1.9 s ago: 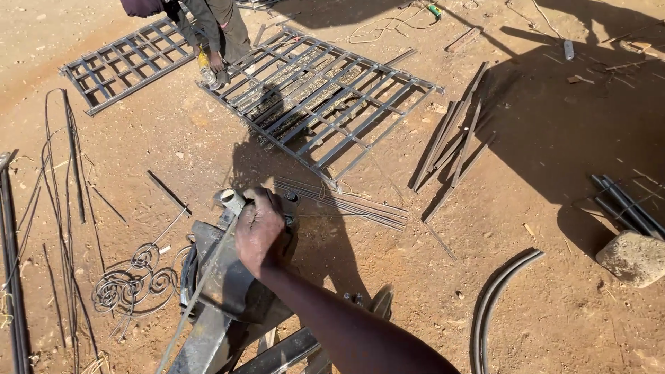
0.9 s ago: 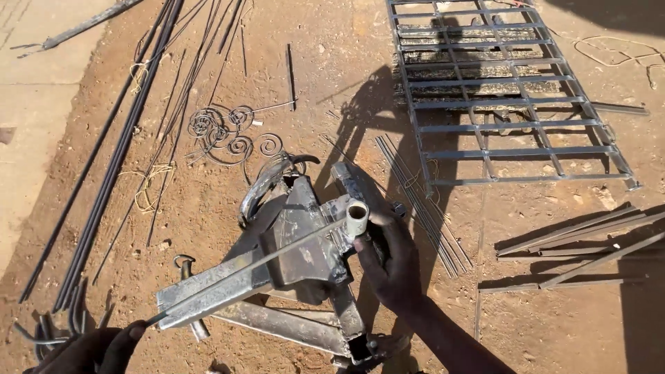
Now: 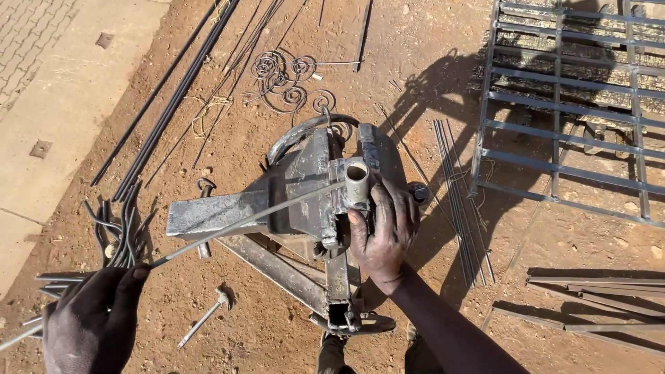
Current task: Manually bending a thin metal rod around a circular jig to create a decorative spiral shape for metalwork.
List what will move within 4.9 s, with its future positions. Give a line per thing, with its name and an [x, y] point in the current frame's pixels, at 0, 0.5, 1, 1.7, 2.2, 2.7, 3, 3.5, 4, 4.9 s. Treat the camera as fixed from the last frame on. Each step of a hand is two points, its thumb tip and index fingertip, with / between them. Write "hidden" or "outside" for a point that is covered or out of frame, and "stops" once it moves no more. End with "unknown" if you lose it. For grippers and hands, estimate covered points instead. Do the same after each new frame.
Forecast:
thin metal rod: [203, 241] [210, 298] [246, 323] hidden hidden [248, 322] [245, 343] [244, 353] [237, 359] [243, 357]
left hand: [141, 271]/[133, 295] [182, 358]/[168, 362] outside unknown
right hand: [351, 213]/[373, 185] [355, 214]/[372, 185] [361, 214]/[376, 183] [368, 219]/[380, 187] [361, 224]/[374, 185] [355, 212]/[378, 155] [323, 198]/[329, 179] [341, 213]/[345, 195] [346, 215]/[340, 192] [342, 203]/[343, 191]

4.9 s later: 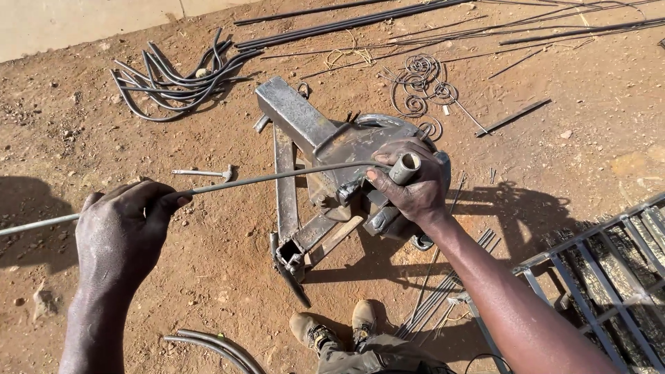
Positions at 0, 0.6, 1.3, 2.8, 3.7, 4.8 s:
thin metal rod: [218, 187] [225, 196] [275, 278] [301, 306] [312, 323] [370, 325]
left hand: [186, 195]/[177, 201] [187, 212]/[184, 221] [263, 339]/[241, 348] outside [305, 369]/outside [389, 363]/outside
right hand: [368, 168]/[377, 163] [368, 164]/[379, 161] [366, 180]/[379, 167] [394, 194]/[382, 155] [416, 190]/[376, 168] [411, 184]/[370, 165]

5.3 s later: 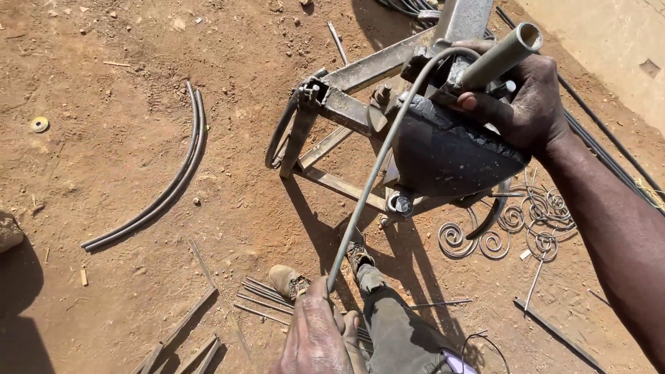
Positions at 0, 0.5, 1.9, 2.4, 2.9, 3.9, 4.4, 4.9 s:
thin metal rod: [364, 197] [349, 194] [427, 247] [451, 235] [446, 253] [463, 270] [540, 212] [557, 192]
left hand: [340, 302]/[320, 276] [337, 298]/[305, 263] [442, 335]/[428, 320] [512, 326]/[466, 306] [499, 330]/[454, 318] [523, 346]/[511, 352] [603, 224]/[596, 238] [615, 184]/[610, 204]
right hand: [458, 101]/[455, 61] [463, 96]/[462, 59] [458, 97]/[445, 71] [469, 88]/[454, 77] [470, 100]/[446, 48] [499, 100]/[466, 77] [507, 96]/[476, 77] [482, 97]/[451, 68]

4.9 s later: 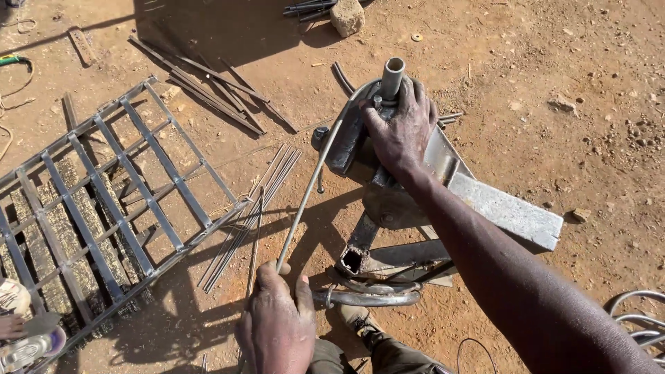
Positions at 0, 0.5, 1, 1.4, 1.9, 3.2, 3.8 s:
thin metal rod: [302, 206] [291, 214] [290, 219] [293, 204] [288, 205] [315, 184] [308, 182]
left hand: [303, 280]/[286, 273] [282, 263]/[268, 273] [288, 267]/[271, 266] [283, 253]/[271, 261] [280, 254]/[264, 255] [277, 247]/[277, 249] [276, 237]/[274, 244]
right hand: [367, 107]/[389, 92] [411, 98]/[411, 81] [416, 103]/[408, 87] [415, 101]/[410, 83] [409, 102]/[405, 82] [413, 84]/[405, 85] [412, 93]/[409, 100]

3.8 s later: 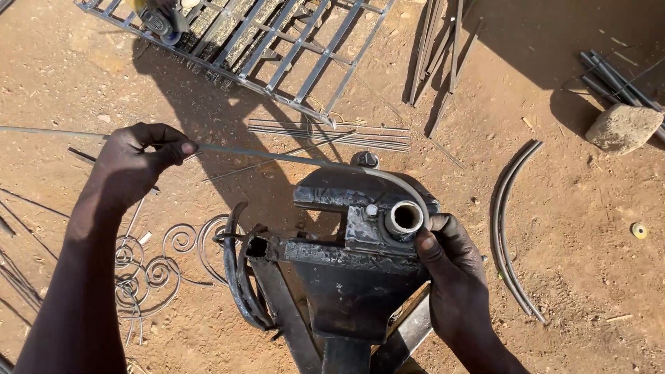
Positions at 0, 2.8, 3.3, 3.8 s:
thin metal rod: [249, 153] hidden [256, 282] [244, 295]
right hand: [424, 235]/[418, 235] [500, 207]/[498, 210] unknown

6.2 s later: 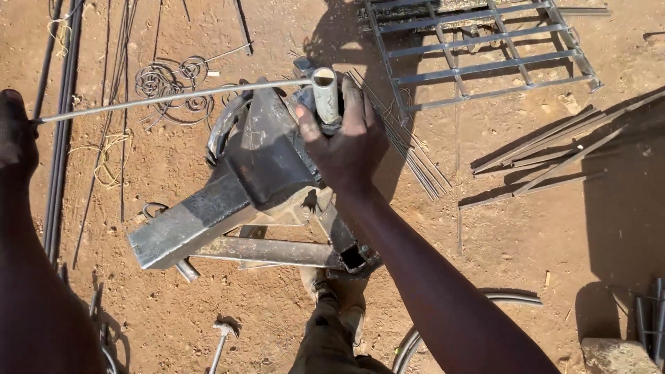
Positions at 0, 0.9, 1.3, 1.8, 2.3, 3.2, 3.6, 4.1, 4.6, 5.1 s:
thin metal rod: [151, 101] [137, 108] [170, 124] [184, 166] [186, 217] [225, 236] [224, 206] [212, 215] [211, 205] [192, 234]
right hand: [303, 108]/[347, 82] [308, 127]/[344, 81] [311, 131]/[326, 75] [311, 125]/[327, 71] [312, 129]/[330, 75] [308, 125]/[321, 78] [310, 128]/[327, 76] [354, 118]/[342, 70] [392, 49]/[335, 39] [293, 105]/[279, 73]

